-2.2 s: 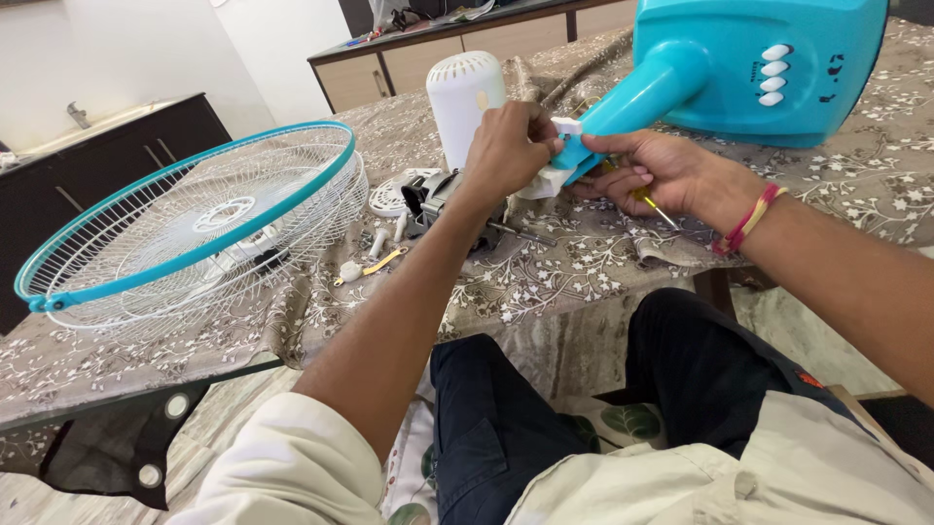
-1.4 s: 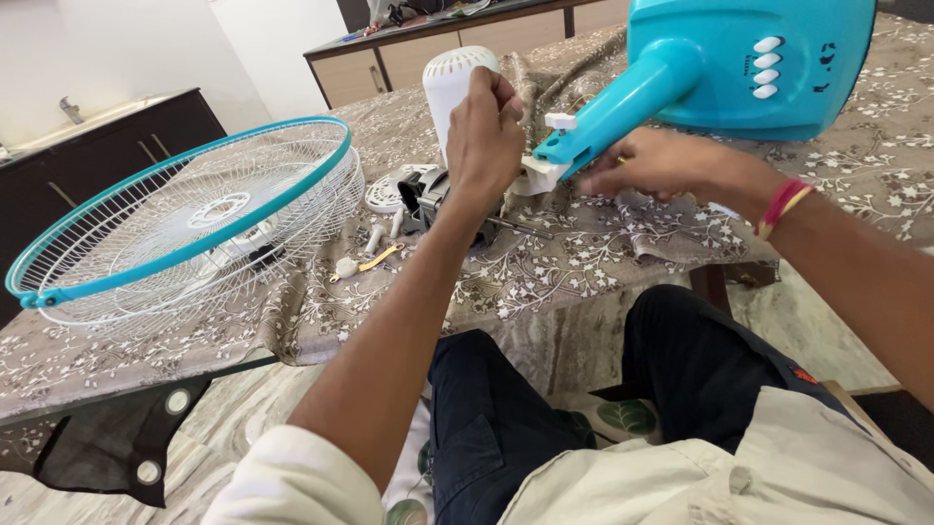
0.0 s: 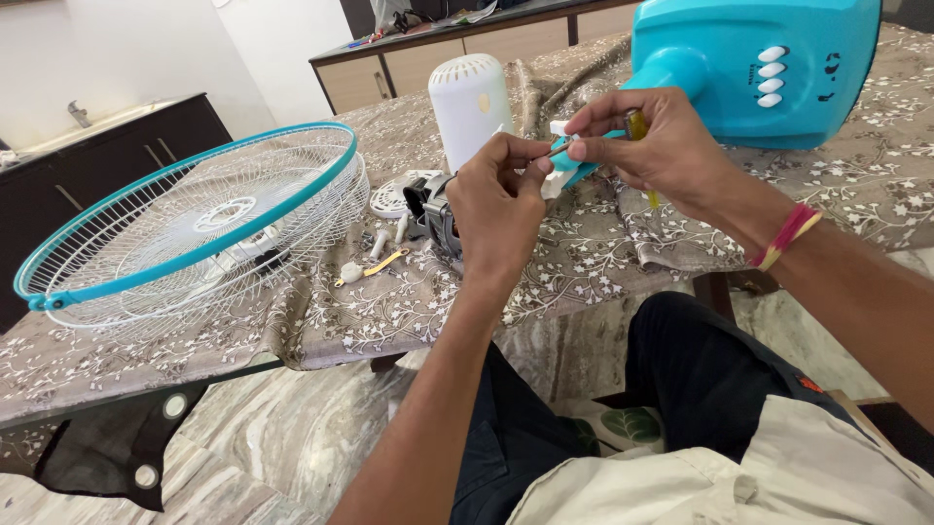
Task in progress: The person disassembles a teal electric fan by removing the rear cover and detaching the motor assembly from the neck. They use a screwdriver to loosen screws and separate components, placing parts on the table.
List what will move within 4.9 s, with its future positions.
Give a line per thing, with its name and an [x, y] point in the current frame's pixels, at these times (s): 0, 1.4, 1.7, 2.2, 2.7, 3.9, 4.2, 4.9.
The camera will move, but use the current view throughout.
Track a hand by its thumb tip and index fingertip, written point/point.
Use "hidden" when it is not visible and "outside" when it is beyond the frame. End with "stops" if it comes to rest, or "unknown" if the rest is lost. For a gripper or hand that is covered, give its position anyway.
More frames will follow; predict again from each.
yellow screwdriver: [645, 160] hidden [619, 133] [615, 132] hidden hidden [614, 134] [667, 162]
small metal screw: [558, 150] [562, 146] [553, 148] [545, 149] [554, 144] [556, 144] [544, 150] [392, 214]
left hand: [540, 163]/[541, 152] [541, 170]/[551, 150] [537, 163]/[539, 149] [528, 163]/[536, 148] [534, 163]/[539, 149] [536, 163]/[542, 148] [534, 162]/[535, 148] [385, 211]/[380, 208]
right hand: [574, 152]/[569, 134] [567, 111]/[585, 180] [563, 146]/[556, 145] [558, 144]/[557, 151] [574, 103]/[569, 163] [561, 134]/[564, 151] [551, 157]/[559, 151] [599, 100]/[597, 172]

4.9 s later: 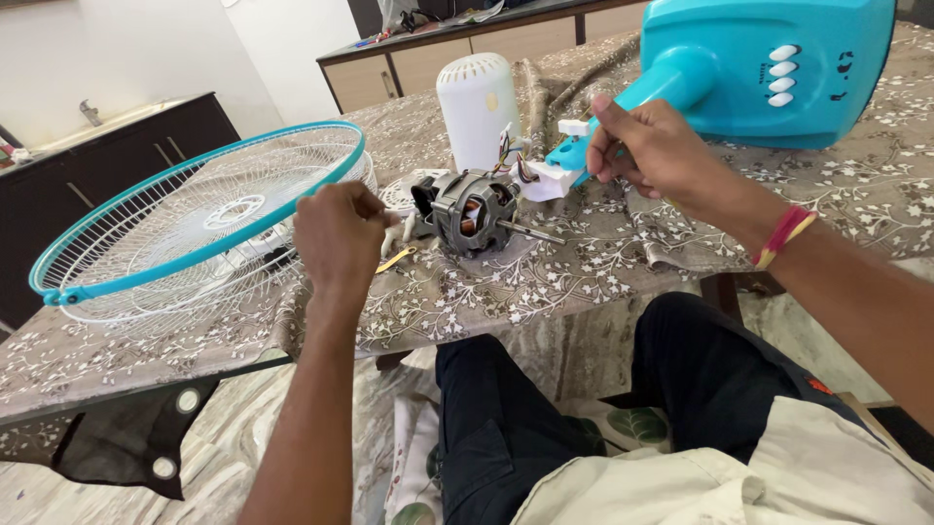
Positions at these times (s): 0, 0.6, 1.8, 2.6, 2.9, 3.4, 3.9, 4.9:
teal fan base with neck: [731, 76] [731, 76] [717, 78] [716, 55] [717, 62] [729, 61] [725, 60] [703, 74]
yellow screwdriver: [671, 164] [700, 179] [670, 168] [664, 156] [659, 159] [674, 161] [672, 159] [688, 180]
grey metal fan motor: [470, 210] [470, 210] [446, 209] [435, 209] [444, 211] stops
left hand: [385, 210]/[379, 207] [379, 238]/[367, 246] [565, 189]/[532, 186] [556, 195]/[540, 165] [557, 201]/[543, 146] [563, 190]/[548, 160] [564, 186]/[543, 172] [597, 195]/[537, 183]
right hand: [599, 98]/[597, 171] [636, 92]/[633, 120] [637, 89]/[654, 112] [650, 73]/[658, 103] [651, 70]/[660, 102] [658, 72]/[669, 101] [654, 73]/[664, 94] [646, 108]/[647, 139]

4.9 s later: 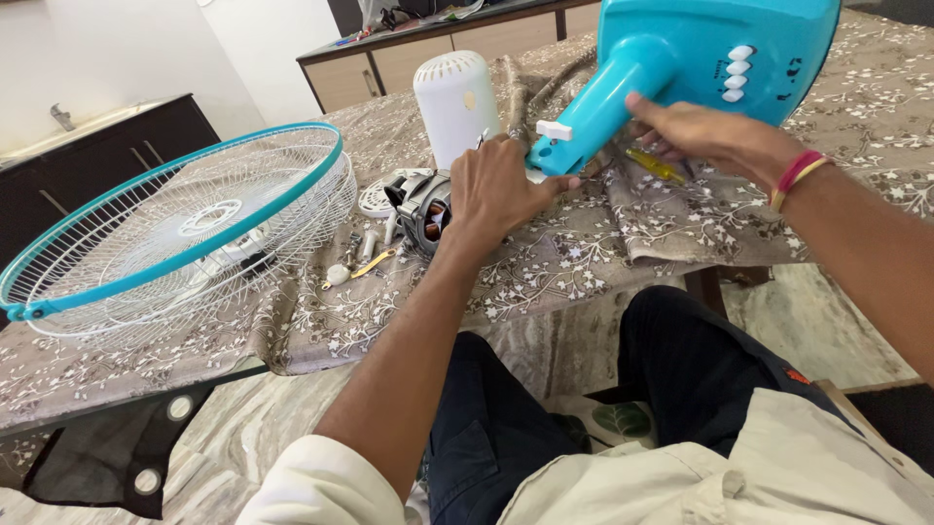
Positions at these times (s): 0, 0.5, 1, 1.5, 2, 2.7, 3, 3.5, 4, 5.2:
right hand: [630, 101]/[632, 132] [555, 150]/[549, 123] [567, 105]/[572, 99] [564, 137]/[556, 119] [545, 137]/[613, 145] [566, 145]/[541, 128] [542, 132]/[619, 148] [569, 146]/[555, 133] [540, 144]/[601, 136] [540, 140]/[609, 147]

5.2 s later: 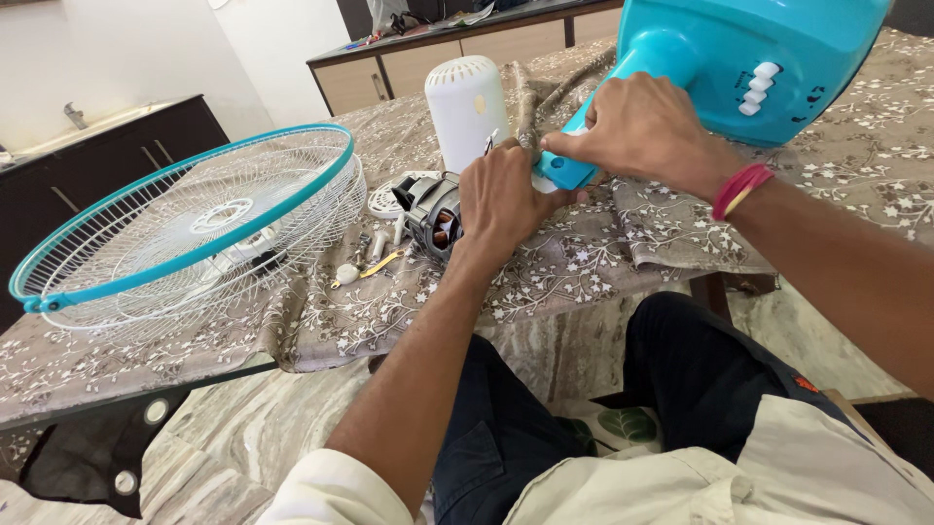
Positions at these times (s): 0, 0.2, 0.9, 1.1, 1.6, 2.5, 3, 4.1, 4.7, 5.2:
white wing knob bolt: hidden [575, 132] [561, 142] [566, 142] hidden hidden [568, 144] [584, 158] [584, 157] [580, 151]
left hand: [586, 206]/[532, 178] [586, 206]/[533, 179] [582, 209]/[532, 182] [583, 211]/[536, 177] [581, 214]/[533, 189] [584, 214]/[533, 187] [583, 213]/[535, 185] [586, 230]/[549, 190] stops
right hand: [550, 144]/[619, 153] [560, 148]/[609, 149] [565, 149]/[554, 130] [569, 163]/[542, 140] [555, 151]/[609, 132] [547, 152]/[617, 147] [570, 162]/[598, 150] [596, 172]/[590, 151] [585, 181]/[567, 169] [593, 174]/[602, 146]

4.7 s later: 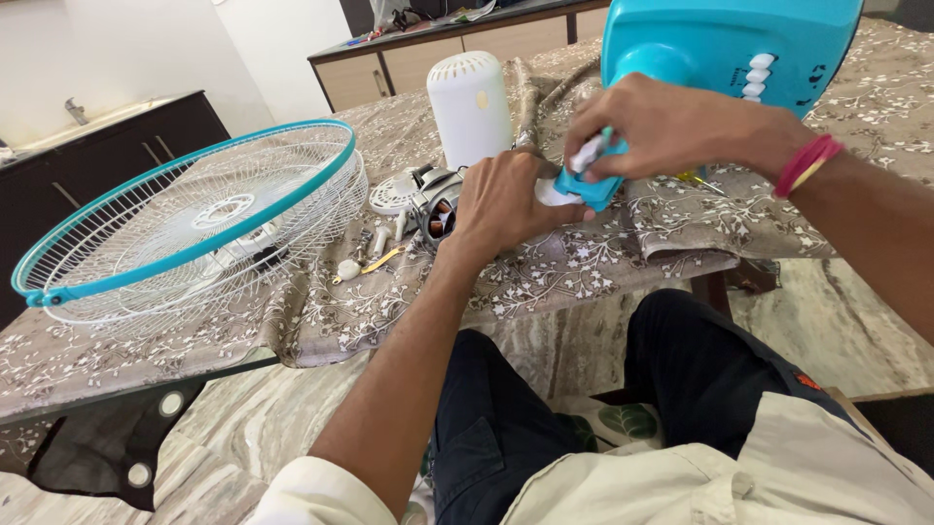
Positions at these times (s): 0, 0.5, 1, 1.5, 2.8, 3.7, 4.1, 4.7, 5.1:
teal fan base with neck: [700, 67] [700, 67] [700, 67] [700, 67] [700, 67] [691, 73] [688, 75] [725, 55] [712, 66]
grey metal fan motor: [439, 207] [439, 207] [440, 208] [438, 208] [471, 214] [471, 214] [471, 214] [441, 211] [442, 207]
white wing knob bolt: [588, 152] [583, 146] [586, 148] [578, 107] [519, 147] [406, 223] [367, 250] stops
left hand: [590, 224]/[555, 184] [589, 225]/[551, 187] [594, 225]/[548, 193] [592, 228]/[556, 186] [494, 146]/[486, 138] [383, 257]/[375, 244] [529, 218]/[507, 165] [548, 223]/[534, 183] [557, 188]/[532, 172]
right hand: [589, 176]/[571, 164] [596, 170]/[606, 141] [582, 179]/[587, 139] [578, 118]/[572, 94] [535, 149]/[527, 129] [649, 108]/[666, 112] [621, 107]/[613, 116] [682, 77]/[659, 86] [671, 90]/[649, 96]

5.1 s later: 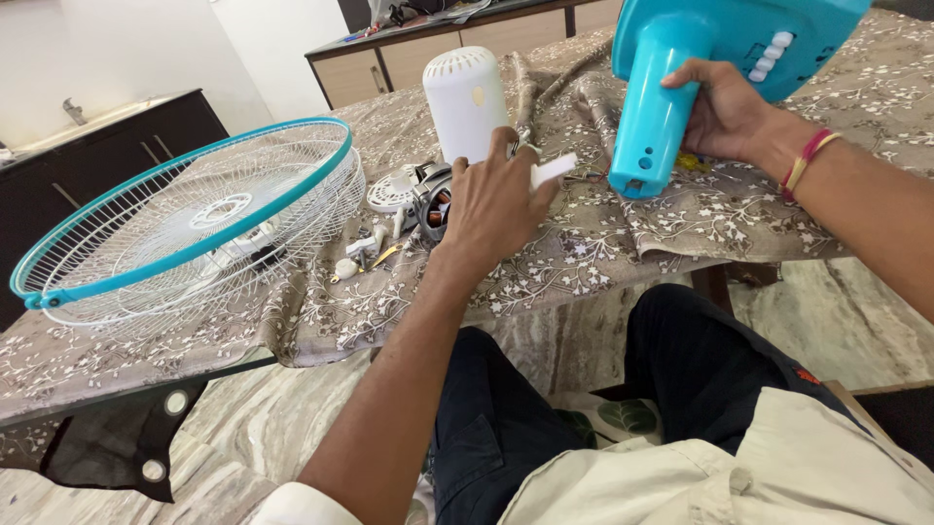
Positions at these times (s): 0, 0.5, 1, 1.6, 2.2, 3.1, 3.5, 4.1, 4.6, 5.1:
grey metal fan motor: [436, 204] [431, 201] [481, 206] [466, 205] [455, 207] [449, 206] stops
white plastic neck bracket: [550, 171] [535, 166] [551, 204] [550, 208] [526, 167] [505, 167] [506, 170] [505, 171] [506, 174] [513, 175]
left hand: [552, 183]/[527, 167] [498, 180]/[490, 144] [482, 177]/[447, 155] [477, 174]/[432, 169] [461, 181]/[425, 171] [442, 180]/[410, 180] [441, 182]/[407, 179] [443, 183]/[408, 181] [448, 180]/[411, 177] [476, 218]/[416, 176]
right hand: [667, 81]/[645, 88] [652, 86]/[644, 93] [671, 76]/[717, 44] [558, 245]/[539, 169] [527, 138]/[538, 158] [541, 136]/[540, 131] [560, 152]/[554, 153] [606, 190]/[591, 182] [520, 109]/[549, 137] [524, 154]/[530, 166]

